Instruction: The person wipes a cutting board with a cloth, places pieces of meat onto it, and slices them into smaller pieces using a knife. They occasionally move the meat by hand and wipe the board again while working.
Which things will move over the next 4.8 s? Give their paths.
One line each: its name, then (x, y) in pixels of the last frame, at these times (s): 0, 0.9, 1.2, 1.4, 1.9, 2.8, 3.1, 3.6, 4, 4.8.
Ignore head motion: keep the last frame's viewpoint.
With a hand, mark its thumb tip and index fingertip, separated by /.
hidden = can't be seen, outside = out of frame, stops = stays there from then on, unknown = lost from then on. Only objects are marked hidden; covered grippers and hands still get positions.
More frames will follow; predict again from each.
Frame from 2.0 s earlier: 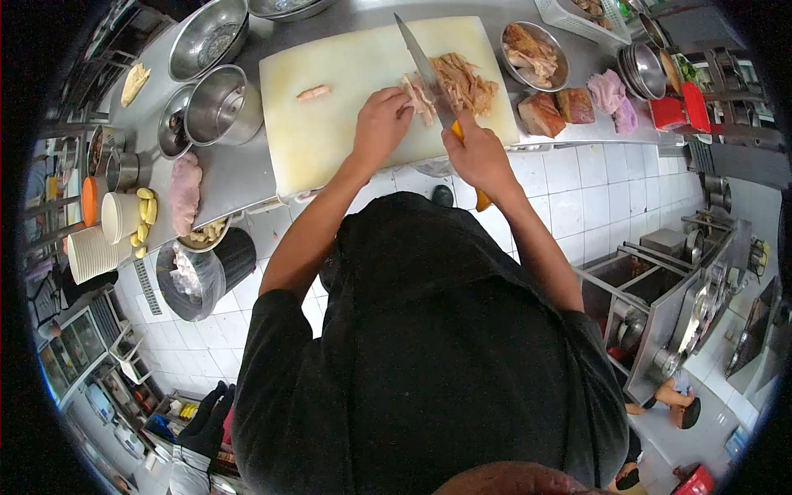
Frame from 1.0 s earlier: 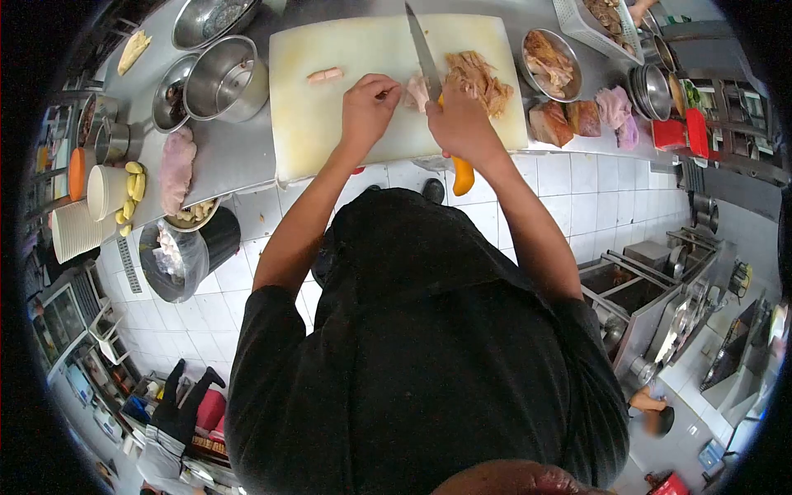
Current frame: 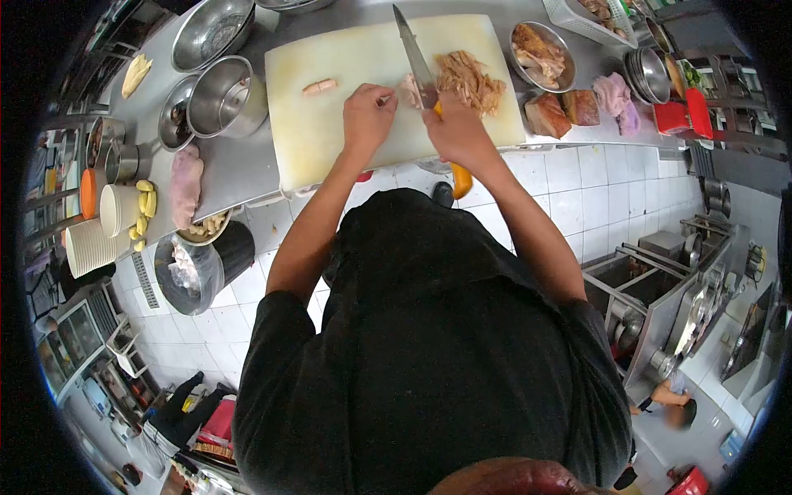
knife with yellow handle: (429, 98) (415, 87) (433, 80) (448, 81) (442, 109) (456, 120) (459, 121) (445, 104) (434, 116) (446, 156)
pale pink meat strips: (413, 90) (409, 91) (417, 90) (431, 89) (452, 99) (426, 89) stops
browned chunk of meat: hidden hidden hidden hidden (551, 44) (548, 49) (557, 27) (409, 67) (396, 126) (391, 115)
left hand: (394, 99)/(391, 91) (405, 95)/(406, 90) (406, 95)/(406, 90) (413, 73)/(408, 66) (473, 75)/(471, 59) (534, 46)/(547, 39) (555, 38)/(550, 19) (400, 90)/(405, 55) (371, 126)/(394, 104) (384, 107)/(376, 96)
right hand: (427, 110)/(440, 101) (410, 104)/(423, 99) (430, 97)/(442, 90) (455, 119)/(465, 102) (452, 139)/(456, 117) (470, 150)/(463, 127) (473, 150)/(465, 128) (460, 138)/(457, 116) (445, 146)/(449, 125) (457, 183)/(468, 172)

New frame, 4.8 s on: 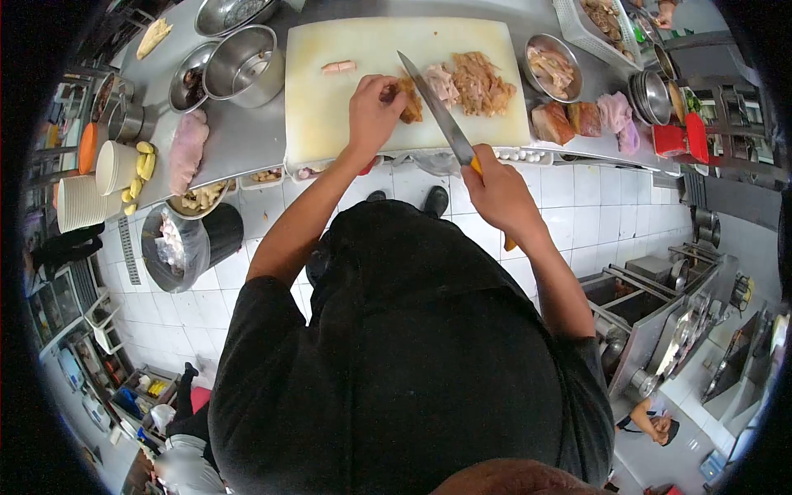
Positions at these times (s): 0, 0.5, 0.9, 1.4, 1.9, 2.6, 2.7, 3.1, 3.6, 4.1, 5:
knife with yellow handle: (459, 144) (457, 144) (432, 128) (451, 122) (457, 151) (461, 142) (467, 152) (464, 161) (446, 135) (446, 131) (454, 152)
right hand: (468, 170)/(478, 161) (467, 177)/(479, 168) (438, 155)/(448, 146) (456, 149)/(468, 143) (467, 182)/(478, 176) (469, 171)/(480, 166) (478, 181)/(488, 177) (476, 194)/(485, 188) (455, 163)/(466, 157) (453, 157)/(465, 149) (465, 177)/(475, 174)

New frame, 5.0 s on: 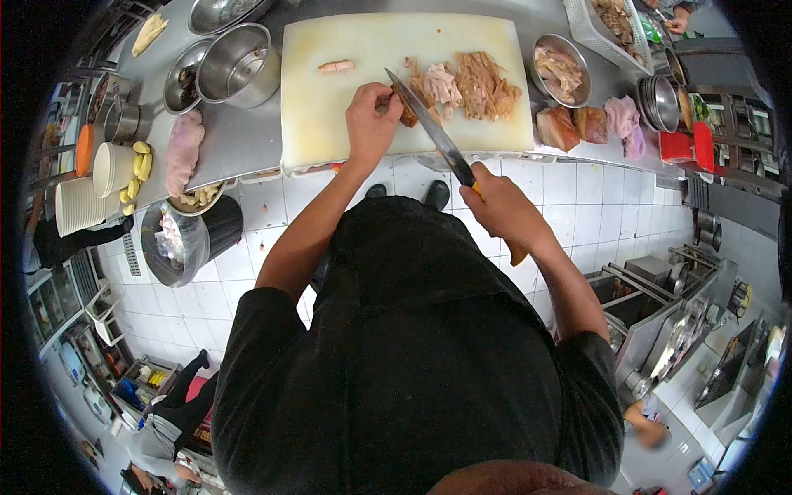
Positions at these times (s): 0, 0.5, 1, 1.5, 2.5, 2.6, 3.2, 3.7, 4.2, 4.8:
knife with yellow handle: (454, 161) (441, 152) (428, 131) (429, 106) (440, 173) (438, 177) (441, 193) (429, 189) (421, 185) (423, 212)
browned chunk of meat: (405, 109) (403, 106) (386, 109) (350, 102) (370, 115) (368, 117) (373, 128) stops
left hand: (395, 97)/(388, 92) (397, 98)/(389, 89) (372, 105)/(367, 96) (329, 100)/(327, 85) (362, 130)/(362, 114) (362, 133)/(361, 116) (369, 133)/(369, 122) stops
right hand: (464, 188)/(475, 184) (452, 178)/(461, 168) (436, 155)/(443, 147) (433, 133)/(440, 120) (452, 189)/(454, 199) (450, 194)/(451, 203) (448, 209)/(450, 218) (435, 198)/(432, 206) (423, 192)/(420, 199) (427, 223)/(423, 232)

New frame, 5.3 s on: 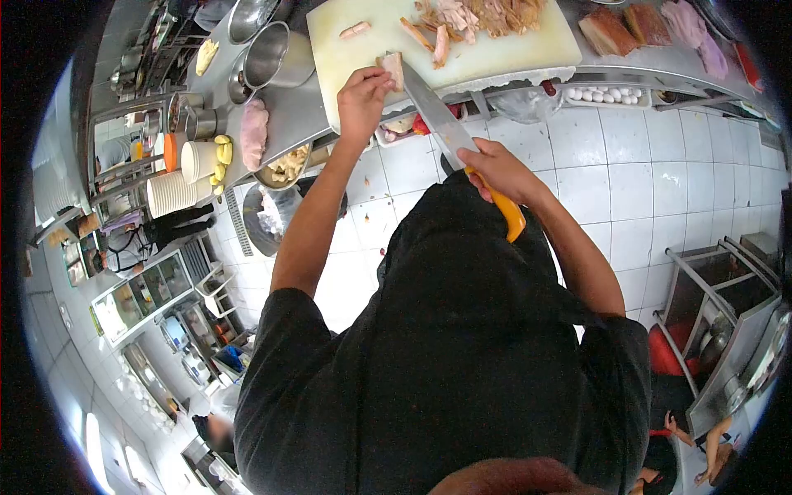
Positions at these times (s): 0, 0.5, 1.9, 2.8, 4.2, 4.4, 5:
knife with yellow handle: (454, 140) (447, 138) (458, 136) (454, 115) (444, 109) (448, 111) (444, 98)
browned chunk of meat: (392, 71) (391, 69) (384, 75) (381, 64) (379, 64) (379, 66) (372, 62)
left hand: (389, 82)/(388, 75) (387, 84)/(389, 76) (374, 74)/(371, 73) (381, 82)/(383, 67) (384, 85)/(382, 73) (381, 91)/(378, 78) (392, 91)/(390, 81)
right hand: (461, 152)/(465, 166) (454, 149)/(456, 163) (469, 150)/(480, 154) (470, 130)/(481, 130) (457, 122)/(473, 122) (466, 129)/(476, 124) (458, 107)/(473, 111)

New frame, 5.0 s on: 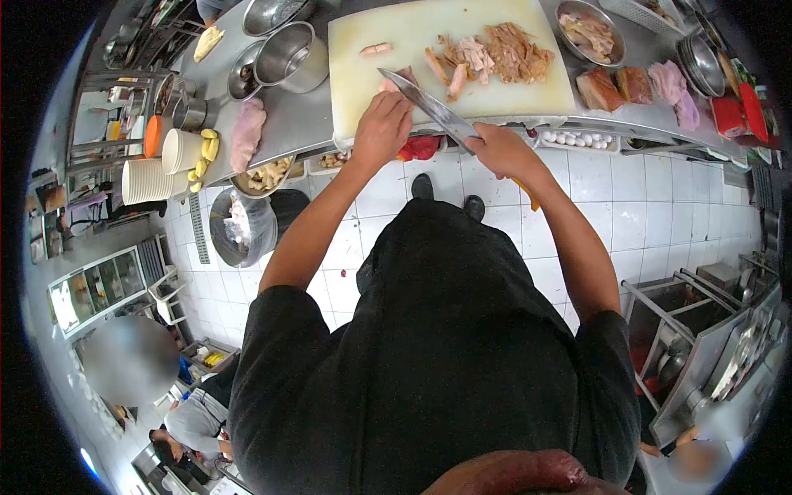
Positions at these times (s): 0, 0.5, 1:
knife with yellow handle: (457, 130) (456, 114) (467, 91)
browned chunk of meat: (397, 84) (403, 81) (412, 64)
left hand: (409, 116)/(410, 105) (406, 117)/(406, 107) (403, 86)/(397, 65)
right hand: (469, 141)/(479, 146) (475, 129)/(483, 126) (474, 108)/(489, 118)

